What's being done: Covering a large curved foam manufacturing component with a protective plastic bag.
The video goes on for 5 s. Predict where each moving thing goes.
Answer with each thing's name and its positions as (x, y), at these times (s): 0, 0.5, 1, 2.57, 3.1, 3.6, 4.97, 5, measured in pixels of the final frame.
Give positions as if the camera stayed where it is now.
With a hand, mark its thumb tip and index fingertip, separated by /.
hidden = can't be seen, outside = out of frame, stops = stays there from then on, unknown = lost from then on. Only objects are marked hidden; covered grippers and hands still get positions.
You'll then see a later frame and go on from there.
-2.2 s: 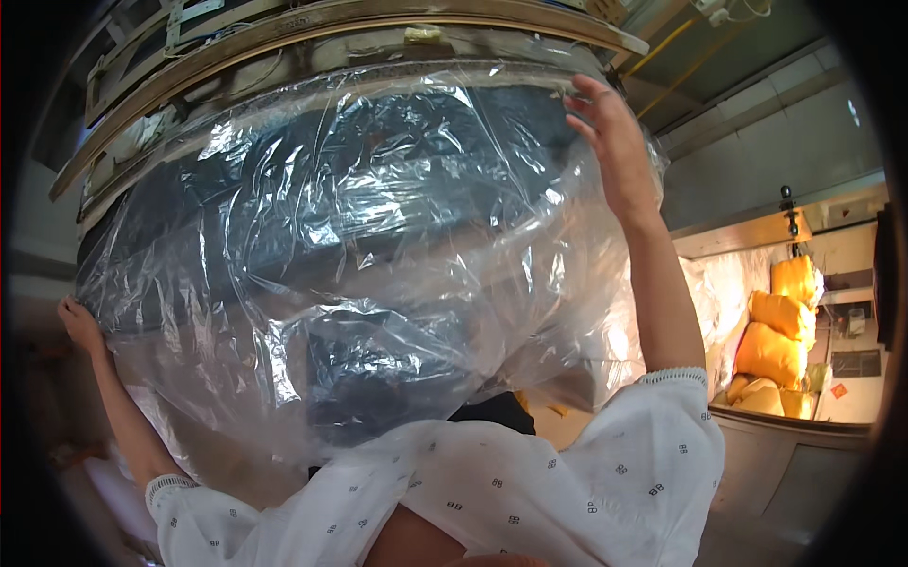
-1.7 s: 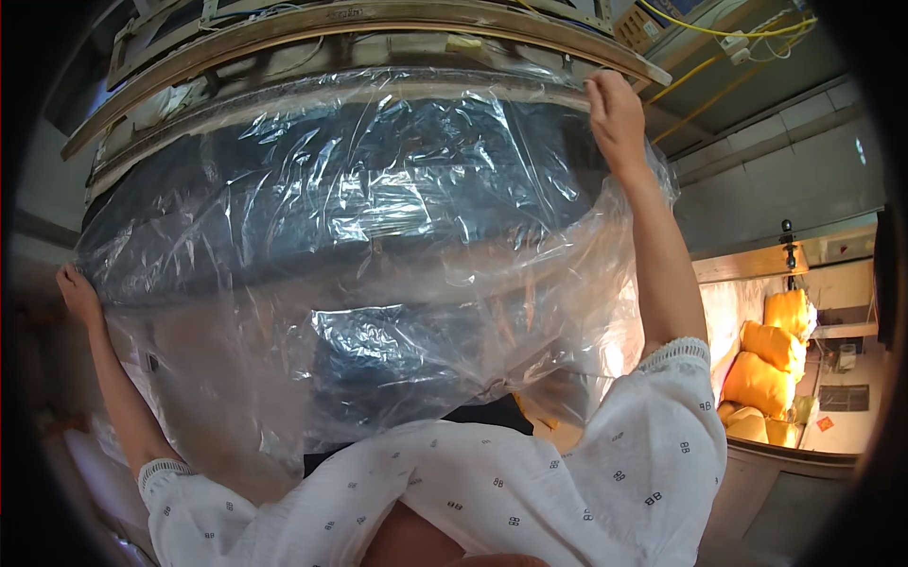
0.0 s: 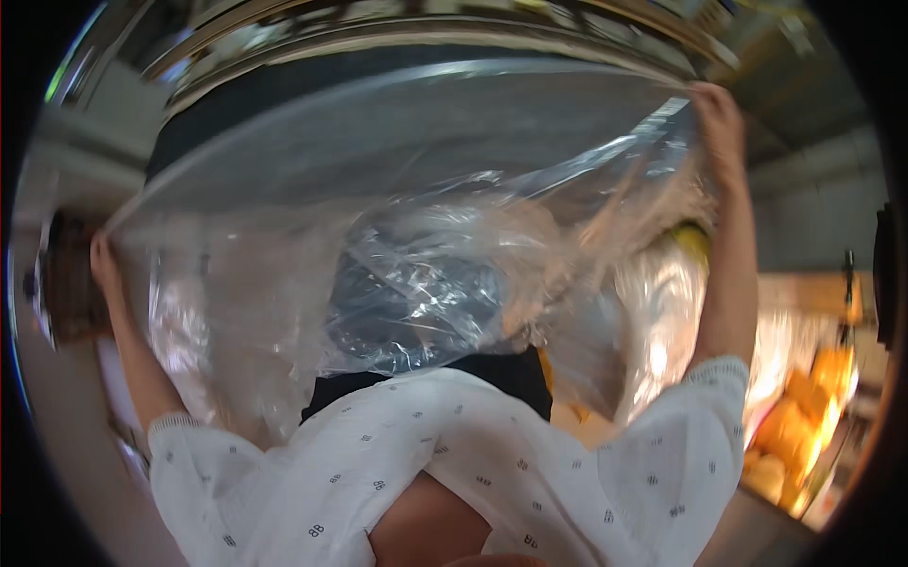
large clear plastic bag: (404, 227) (406, 190) (424, 181) (477, 239) (516, 228) (448, 200) (391, 187) (394, 186)
left hand: (102, 236)/(101, 230) (180, 106)/(182, 106) (180, 93)/(179, 98) (427, 69)/(416, 60) (282, 94)/(276, 93) (234, 133)/(230, 132) (195, 106)/(198, 105) (205, 97)/(207, 97)
right hand: (696, 94)/(694, 88) (709, 97)/(710, 97) (711, 88)/(719, 100) (591, 284)/(614, 279) (719, 210)/(693, 226) (639, 87)/(643, 93) (594, 33)/(597, 35) (592, 38)/(594, 40)

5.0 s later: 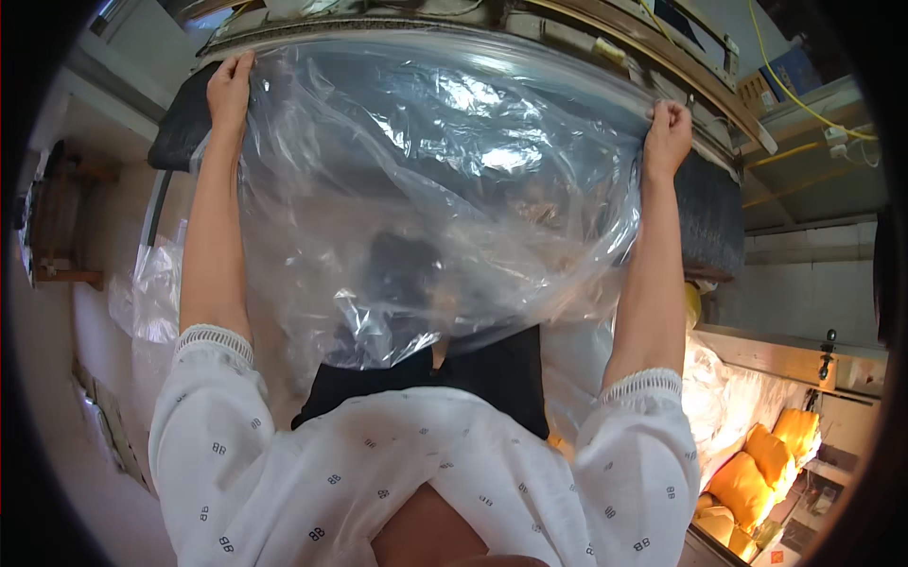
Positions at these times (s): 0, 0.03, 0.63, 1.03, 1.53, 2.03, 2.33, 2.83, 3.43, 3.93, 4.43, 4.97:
large clear plastic bag: (440, 198) (440, 197) (444, 189) (445, 185) (467, 218) (464, 259) (457, 265) (437, 261) (407, 207) (402, 188) (411, 182) (437, 219)
left hand: (241, 57)/(242, 57) (254, 51)/(253, 51) (280, 25)/(264, 36) (262, 38)/(255, 44) (489, 117)/(493, 110) (595, 231)/(595, 221) (590, 238)/(594, 229) (593, 242)/(592, 231) (546, 80)/(536, 76) (533, 39)/(512, 41) (529, 44)/(506, 51) (522, 91)/(517, 113)
right hand: (660, 98)/(661, 99) (656, 101)/(656, 102) (667, 104)/(683, 118) (655, 107)/(658, 129) (666, 201)/(658, 197) (657, 260)/(634, 225) (641, 231)/(637, 219) (642, 220)/(644, 209) (606, 93)/(610, 96) (603, 71)/(622, 77) (637, 71)/(646, 87) (608, 128)/(600, 124)

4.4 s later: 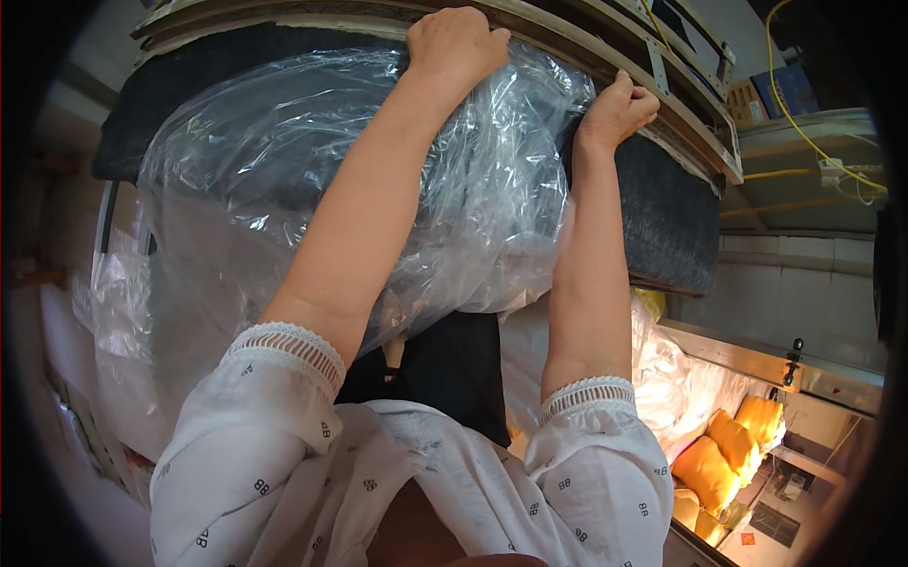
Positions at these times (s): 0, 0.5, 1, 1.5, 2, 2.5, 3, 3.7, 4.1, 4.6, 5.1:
large clear plastic bag: (362, 191) (385, 257) (394, 355) (426, 329) (508, 266) (483, 231) (407, 234) (436, 224) (396, 274) (455, 286) (462, 245)
left hand: (502, 37)/(475, 43) (490, 107)/(482, 132) (600, 240)/(644, 223) unknown
right hand: (622, 74)/(630, 91) (590, 154)/(580, 143) (581, 257)/(601, 213) (712, 322)/(709, 309) (734, 244)/(752, 239) (708, 227)/(710, 215) (701, 197)/(697, 192) (398, 293)/(402, 273) (767, 403)/(767, 339) (749, 420)/(759, 408) (691, 268)/(710, 253)

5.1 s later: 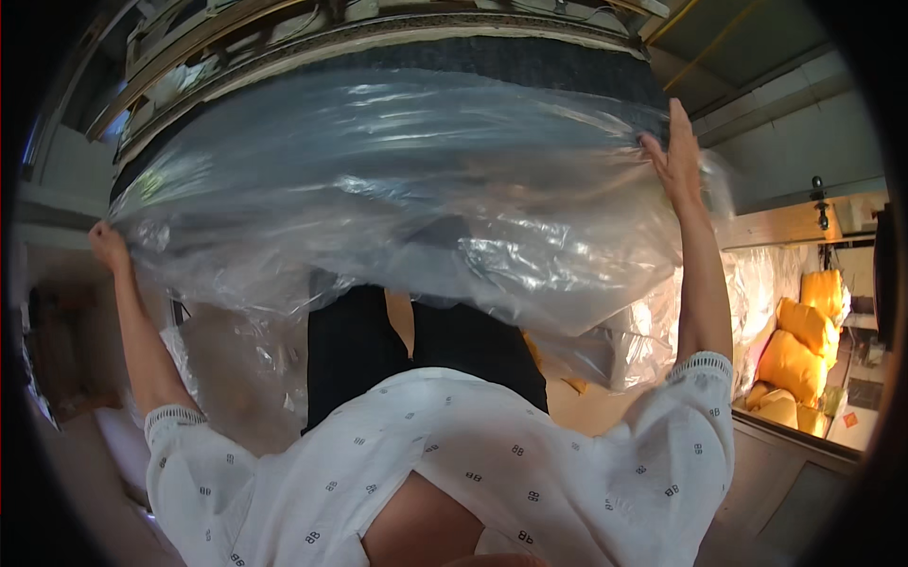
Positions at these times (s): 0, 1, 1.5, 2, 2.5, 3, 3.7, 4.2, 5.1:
large clear plastic bag: (411, 198) (409, 207) (385, 201) (354, 179) (357, 179) (334, 161) (398, 149) (440, 158) (373, 188)
left hand: (103, 222)/(101, 224) (81, 246)/(80, 251) (75, 316)/(75, 308) (133, 153)/(134, 155) (133, 137)/(136, 146) (109, 167)/(109, 169) (137, 140)/(138, 129) (239, 132)/(232, 137) (152, 210)/(148, 214)
right hand: (648, 131)/(657, 107) (586, 134)/(590, 102) (586, 69)/(585, 57) (638, 47)/(642, 48) (631, 36)/(645, 46) (656, 33)/(656, 40) (585, 116)/(597, 93) (596, 109)/(611, 85) (578, 76)/(575, 78)

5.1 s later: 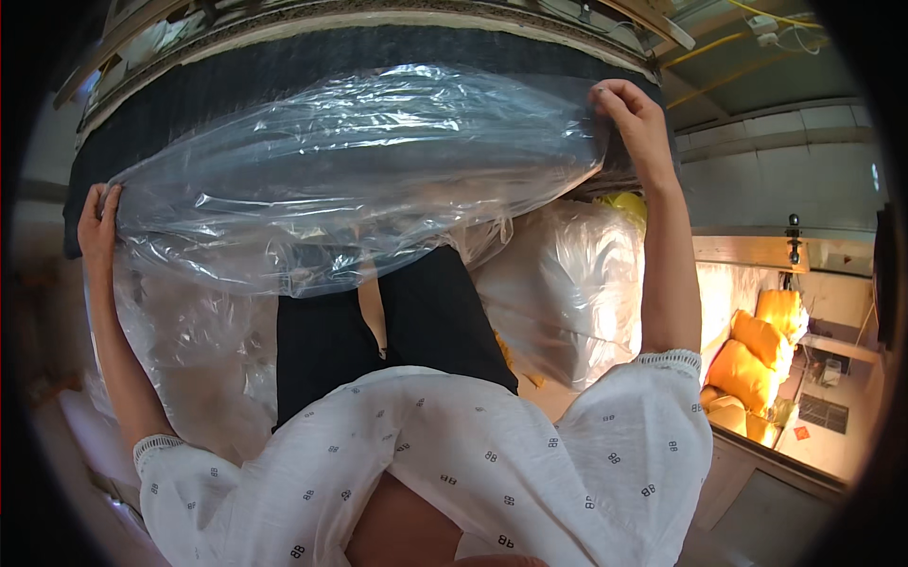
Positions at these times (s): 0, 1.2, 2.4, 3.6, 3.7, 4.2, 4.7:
large clear plastic bag: (369, 184) (351, 184) (344, 138) (354, 178) (399, 190) (380, 222) (371, 226)
left hand: (115, 188)/(111, 192) (97, 208)/(94, 203) (139, 66)/(135, 74) (235, 277)/(216, 260) (299, 290)/(281, 258) (248, 236)/(231, 245) (299, 237)/(280, 260)
right hand: (603, 94)/(598, 95) (573, 76)/(580, 78) (581, 25)/(595, 31) (592, 63)/(599, 53) (581, 87)/(594, 71) (481, 277)/(496, 212) (428, 286)/(410, 221)

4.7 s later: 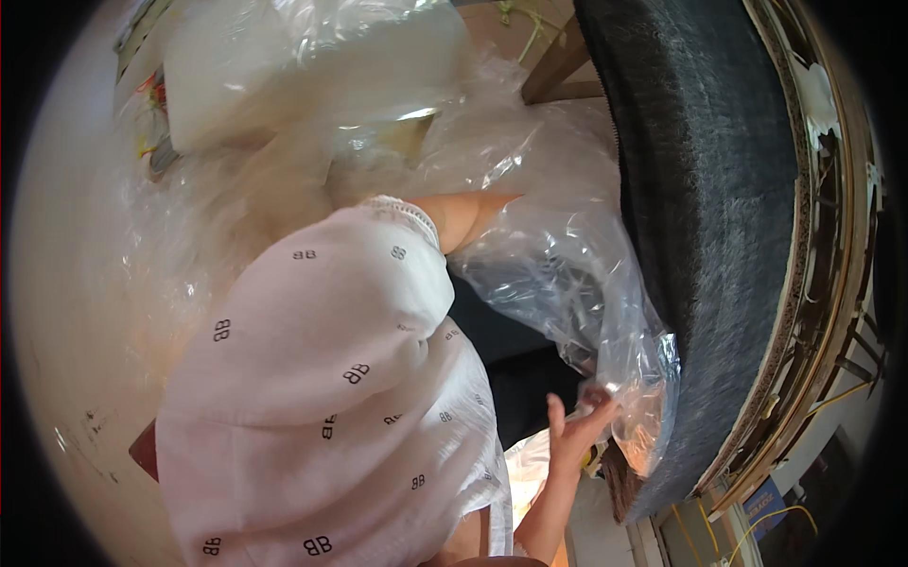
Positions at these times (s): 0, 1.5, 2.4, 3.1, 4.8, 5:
large clear plastic bag: (567, 276) (294, 180) (294, 180) hidden hidden hidden
large clear plastic bag: hidden hidden hidden (513, 433) (599, 405) (586, 386)
left hand: (545, 189)/(515, 165) (486, 86)/(493, 49) (248, 147)/(248, 152) (734, 320)/(735, 306) unknown
right hand: (552, 399)/(610, 383) (734, 387)/(746, 370) (612, 505)/(616, 500) (514, 443)/(505, 446) (660, 476)/(679, 481) (667, 474)/(684, 470)

